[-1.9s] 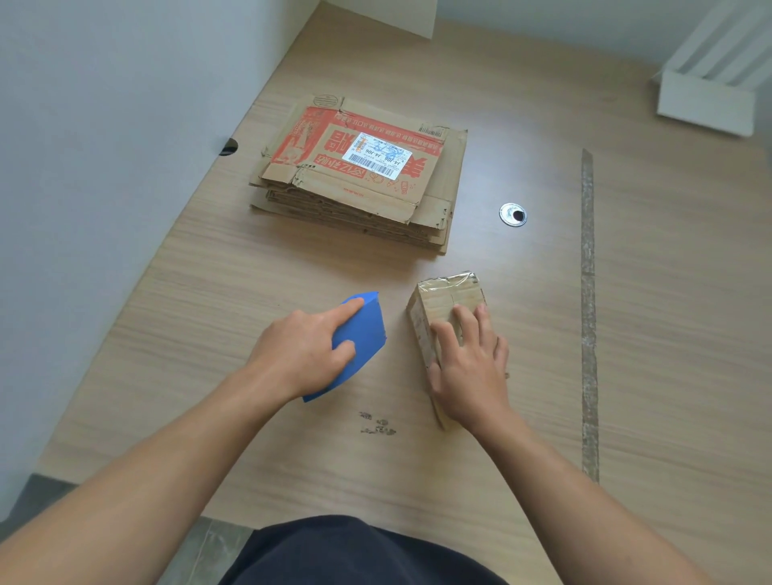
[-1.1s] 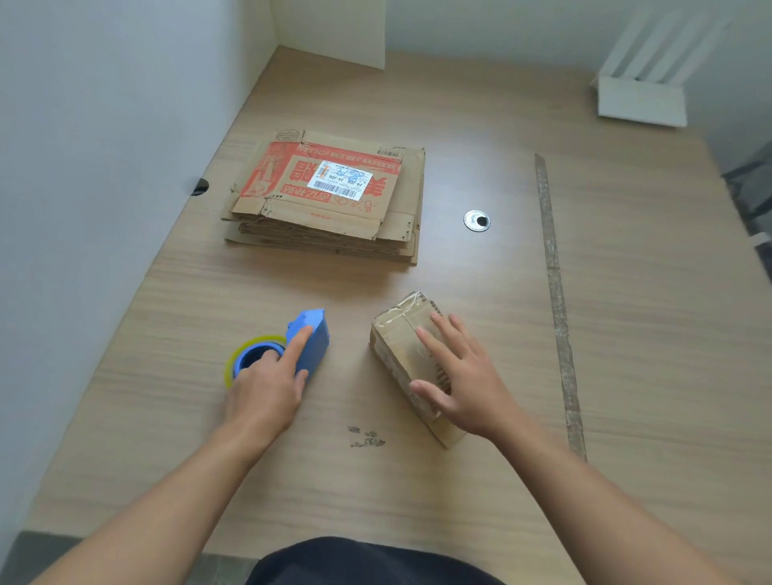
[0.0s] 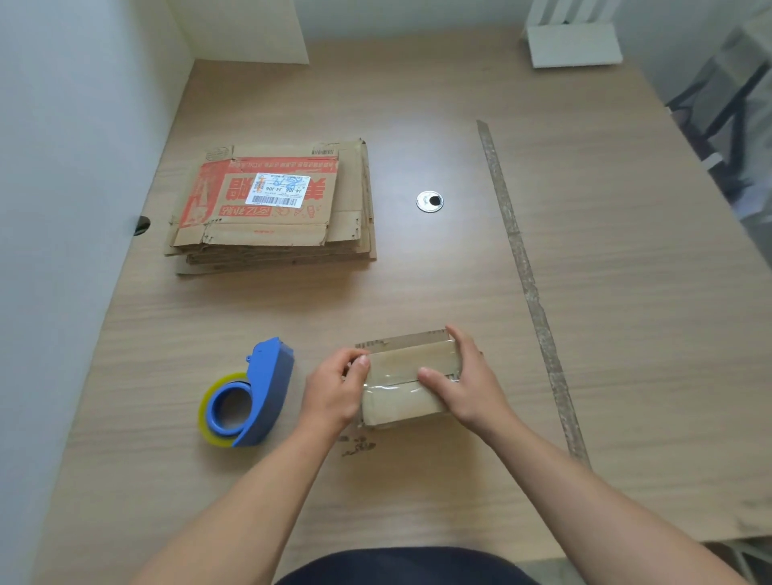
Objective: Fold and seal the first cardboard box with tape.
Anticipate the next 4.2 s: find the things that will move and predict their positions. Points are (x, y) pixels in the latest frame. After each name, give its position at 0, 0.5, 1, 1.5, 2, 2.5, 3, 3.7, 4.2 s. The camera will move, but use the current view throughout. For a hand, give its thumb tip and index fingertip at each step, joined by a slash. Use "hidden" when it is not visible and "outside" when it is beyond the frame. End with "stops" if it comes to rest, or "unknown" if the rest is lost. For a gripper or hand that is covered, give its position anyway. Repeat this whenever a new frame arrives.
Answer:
small plain cardboard box: (408, 379) (412, 375) (413, 381) (411, 385) (411, 386) (408, 387) (407, 389) (439, 346) (420, 345)
left hand: (363, 356)/(372, 361) (413, 386)/(351, 348) (370, 373)/(353, 349) (368, 381)/(351, 356) (367, 384)/(356, 358) (365, 384)/(353, 359) (360, 392)/(356, 358) (425, 368)/(419, 340) (409, 332)/(411, 311)
right hand: (418, 372)/(445, 326) (418, 371)/(470, 331) (452, 362)/(461, 335) (444, 358)/(450, 347) (441, 387)/(457, 340) (438, 390)/(453, 338) (449, 378)/(443, 362) (480, 360)/(460, 357) (461, 367)/(437, 370)

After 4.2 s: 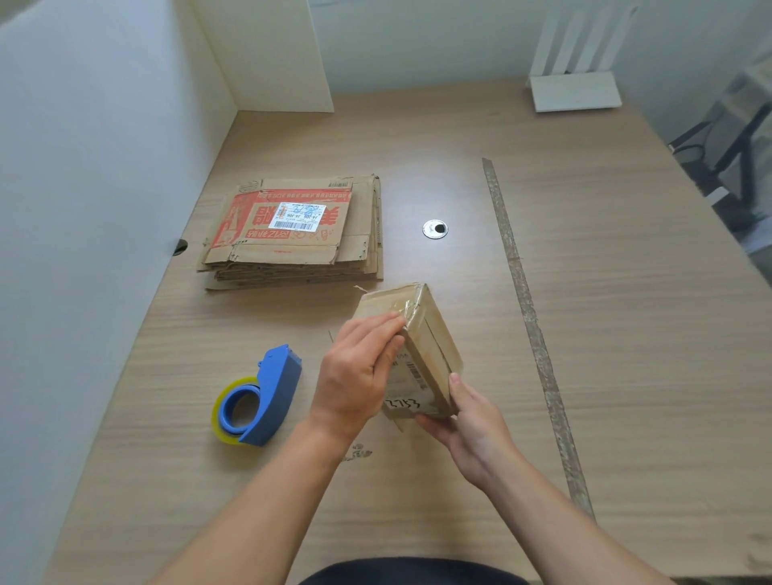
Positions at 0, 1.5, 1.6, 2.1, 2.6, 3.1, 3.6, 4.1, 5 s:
small plain cardboard box: (410, 351) (448, 324) (446, 332) (421, 363) (426, 366) (423, 362) (417, 359) stops
left hand: (396, 334)/(399, 317) (390, 364)/(386, 311) (390, 366)/(389, 327) (407, 361)/(378, 357) (372, 350)/(370, 373) (382, 376)/(369, 341) (387, 389)/(389, 350) (380, 377)/(371, 351) (378, 384)/(354, 327)
right hand: (452, 376)/(428, 378) (481, 332)/(493, 309) (487, 347)/(496, 320) (475, 372)/(471, 336) (474, 404)/(481, 342) (460, 382)/(475, 325) (462, 379)/(462, 331) (452, 389)/(464, 315) (443, 403)/(475, 325)

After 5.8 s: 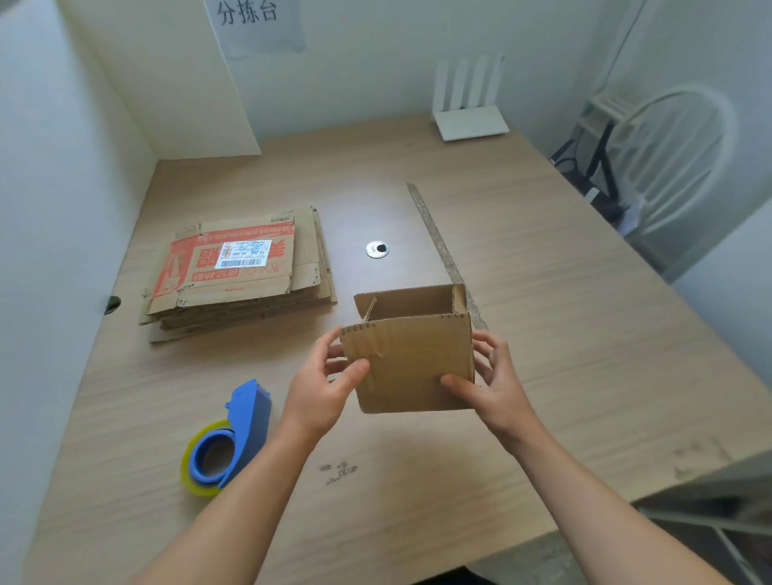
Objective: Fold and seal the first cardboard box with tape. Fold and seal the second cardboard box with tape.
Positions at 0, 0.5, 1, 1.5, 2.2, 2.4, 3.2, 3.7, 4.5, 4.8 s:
small plain cardboard box: (410, 350) (485, 275) (488, 190) (445, 165) stops
red-printed cardboard box with label: (223, 265) (223, 265) (223, 265) (223, 265) (223, 265) (223, 265) (223, 265) (235, 276) (312, 280) (366, 350)
left hand: (365, 361)/(347, 326) (446, 287)/(433, 246) (445, 213)/(432, 191) (420, 186)/(413, 176) (411, 188)/(402, 178) (402, 188)/(393, 177) (220, 269)/(214, 267) (183, 279)/(155, 272) (245, 329)/(201, 268) (314, 397)/(275, 356)
right hand: (444, 379)/(470, 331) (521, 290)/(540, 257) (512, 205)/(526, 174) (466, 175)/(475, 148) (461, 176)/(473, 161) (488, 169)/(494, 167) (287, 245)/(297, 242) (263, 251)/(273, 240) (347, 283)/(351, 243) (415, 356)/(428, 313)

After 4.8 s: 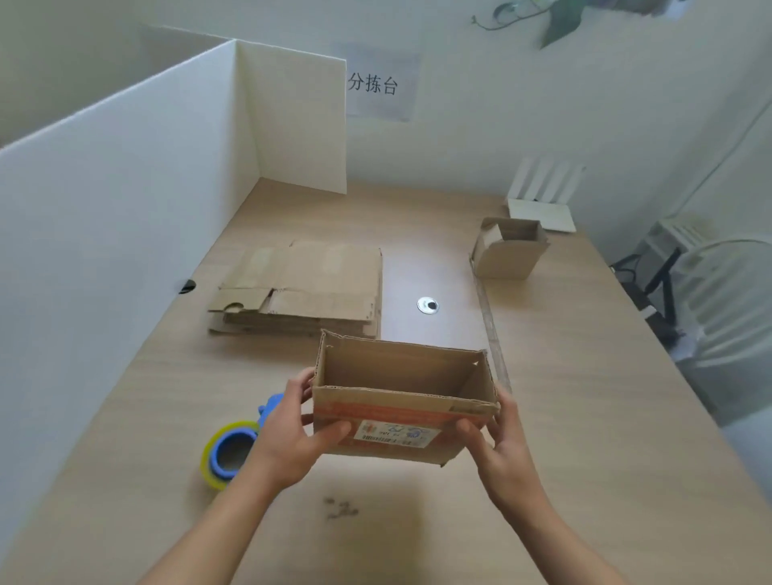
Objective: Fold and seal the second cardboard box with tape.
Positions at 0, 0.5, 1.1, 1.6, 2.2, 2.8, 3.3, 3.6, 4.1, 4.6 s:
red-printed cardboard box with label: (404, 398) (383, 465) (391, 456) (396, 448) (400, 462) (388, 454) (390, 444) (385, 442) (394, 447) (391, 459)
left hand: (355, 428)/(327, 378) (331, 494)/(301, 428) (320, 446)/(295, 396) (308, 422)/(333, 435) (310, 442)/(324, 429) (331, 448)/(318, 423) (334, 434)/(318, 386) (333, 418)/(313, 370) (347, 420)/(335, 389) (347, 437)/(332, 407)
right hand: (455, 419)/(475, 382) (441, 492)/(456, 439) (451, 445)/(449, 435) (490, 423)/(467, 411) (510, 431)/(467, 418) (460, 445)/(446, 435) (454, 415)/(446, 407) (462, 400)/(437, 399) (453, 411)/(446, 391) (448, 429)/(440, 406)

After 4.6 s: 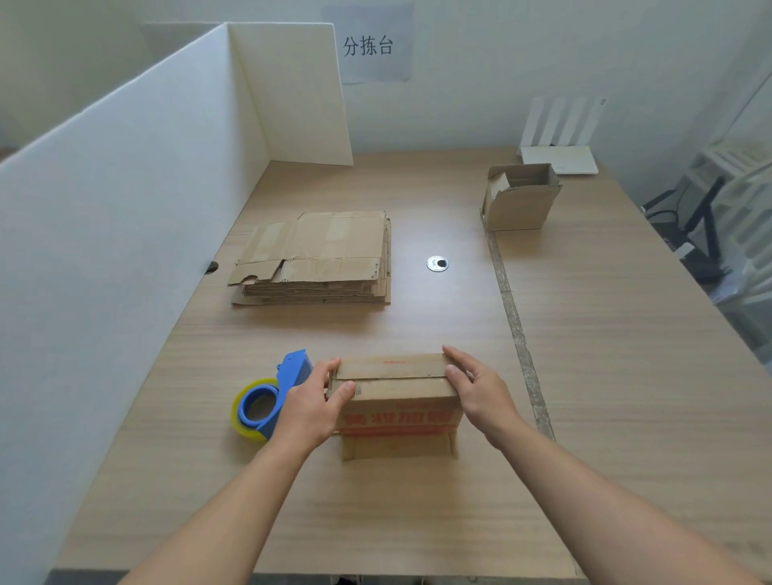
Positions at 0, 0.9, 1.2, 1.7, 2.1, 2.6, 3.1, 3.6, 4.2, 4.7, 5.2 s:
blue tape dispenser: (274, 397) (274, 397) (274, 397) (274, 397) (269, 386) (279, 365) (324, 360) (355, 365) (360, 365) (359, 362) (358, 357)
red-printed cardboard box with label: (397, 402) (391, 393) (390, 392) (380, 400) (377, 398) (379, 399) (382, 397) (402, 401) stops
left hand: (350, 381)/(337, 357) (354, 397)/(337, 351) (353, 398)/(334, 349) (316, 382)/(310, 357) (285, 405)/(283, 360) (284, 377)/(284, 338) (313, 389)/(349, 355) (340, 394)/(377, 355) (347, 396)/(387, 356) (348, 392)/(385, 352) (349, 388)/(386, 344)
right hand: (447, 369)/(441, 349) (362, 393)/(376, 352) (361, 394)/(375, 350) (362, 396)/(376, 360) (362, 396)/(376, 360) (360, 396)/(392, 357) (390, 374)/(389, 337) (408, 369)/(401, 373) (489, 360)/(494, 371) (471, 372)/(473, 384) (454, 358)/(457, 357)

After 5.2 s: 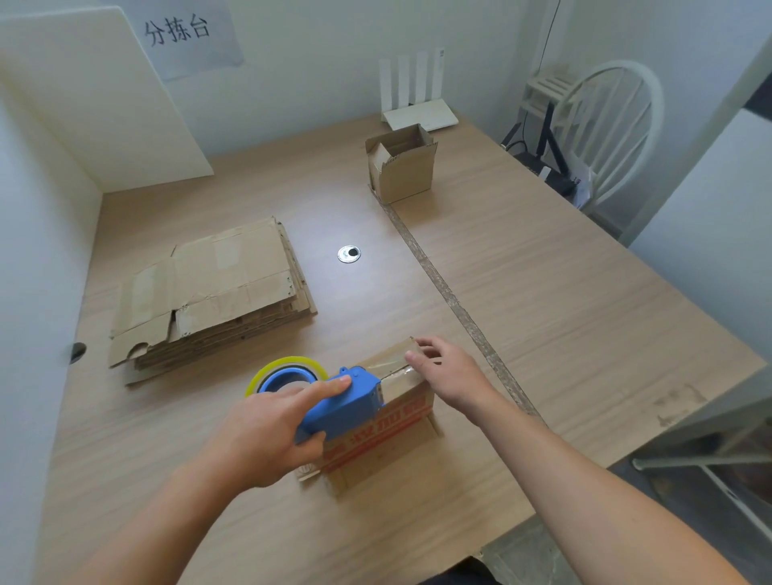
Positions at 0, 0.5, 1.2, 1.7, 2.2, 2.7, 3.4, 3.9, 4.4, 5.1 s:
blue tape dispenser: (320, 399) (326, 408) (257, 444) (254, 445) (246, 457) (212, 486) (187, 489) (198, 496) (162, 522) (171, 535)
red-printed cardboard box with label: (380, 413) (380, 414) (368, 419) (360, 423) (353, 430) (339, 432) (335, 441) (333, 439) (328, 435) (320, 440)
left hand: (321, 434)/(342, 369) (318, 407)/(351, 353) (258, 431)/(299, 398) (259, 428)/(297, 396) (246, 441)/(287, 408) (214, 467)/(253, 430) (186, 468)/(237, 430) (202, 479)/(247, 439) (165, 505)/(214, 458) (176, 518)/(222, 476)
right hand: (409, 349)/(410, 345) (405, 354)/(410, 348) (409, 352)/(408, 346) (363, 379)/(405, 323) (350, 389)/(390, 324) (334, 389)/(388, 320) (337, 385)/(331, 353) (316, 412)/(317, 361) (305, 416)/(304, 373) (288, 436)/(310, 384)

